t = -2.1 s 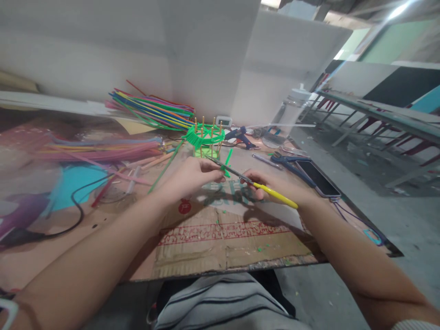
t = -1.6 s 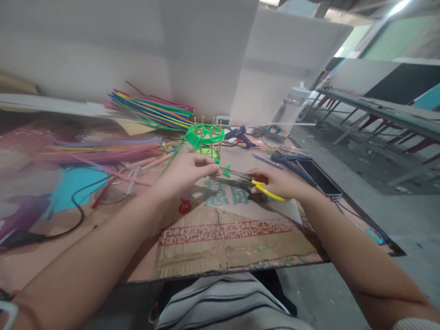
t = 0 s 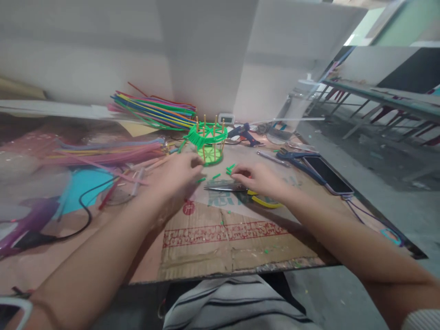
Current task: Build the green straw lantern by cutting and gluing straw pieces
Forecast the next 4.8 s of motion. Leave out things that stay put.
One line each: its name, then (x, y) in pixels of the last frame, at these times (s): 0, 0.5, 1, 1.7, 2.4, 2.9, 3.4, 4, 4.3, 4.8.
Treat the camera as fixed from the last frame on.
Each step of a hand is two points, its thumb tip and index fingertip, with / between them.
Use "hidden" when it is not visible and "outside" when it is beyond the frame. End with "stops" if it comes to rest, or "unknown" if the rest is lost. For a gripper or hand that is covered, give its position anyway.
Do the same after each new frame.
left hand: (203, 168)/(205, 167) (236, 179)/(233, 177) (238, 179)/(233, 179) (237, 180)/(232, 186) (238, 178)/(234, 184) (237, 175)/(232, 183) (238, 177)/(234, 183) (237, 175)/(232, 180) (238, 176)/(234, 181) (237, 179)/(235, 185)
right hand: (232, 176)/(230, 178) (228, 189)/(229, 166) (229, 187)/(229, 167) (230, 188)/(231, 168) (230, 182)/(230, 192) (231, 182)/(227, 194) (232, 184)/(236, 186) (232, 184)/(232, 185) (231, 185)/(235, 185) (238, 174)/(236, 175)

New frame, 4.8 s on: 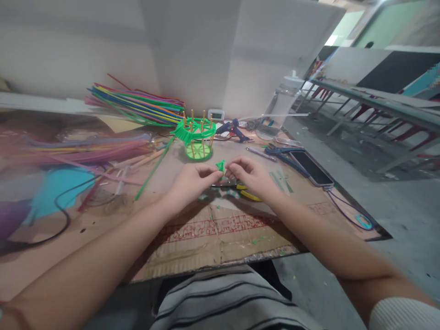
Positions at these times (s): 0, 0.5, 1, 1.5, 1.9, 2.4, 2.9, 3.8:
scissors with red and yellow handles: (237, 186) (237, 186) (237, 186) (238, 182) (237, 182) (252, 171) (246, 177) (247, 178)
short green straw piece: (224, 171) (223, 175) (222, 173) hidden hidden hidden (214, 164) (214, 166)
left hand: (225, 174)/(224, 180) (223, 178)/(223, 187) (227, 179)/(228, 181) (205, 158)/(203, 165) (211, 160)/(206, 168) (209, 159)/(205, 166) (214, 170)/(212, 174) (216, 170)/(212, 177)
right hand: (226, 169)/(224, 170) (221, 175)/(224, 175) (220, 172)/(224, 176) (249, 187)/(236, 175) (251, 185)/(234, 176) (245, 185)/(242, 171) (241, 189)/(236, 180) (241, 191)/(237, 183)

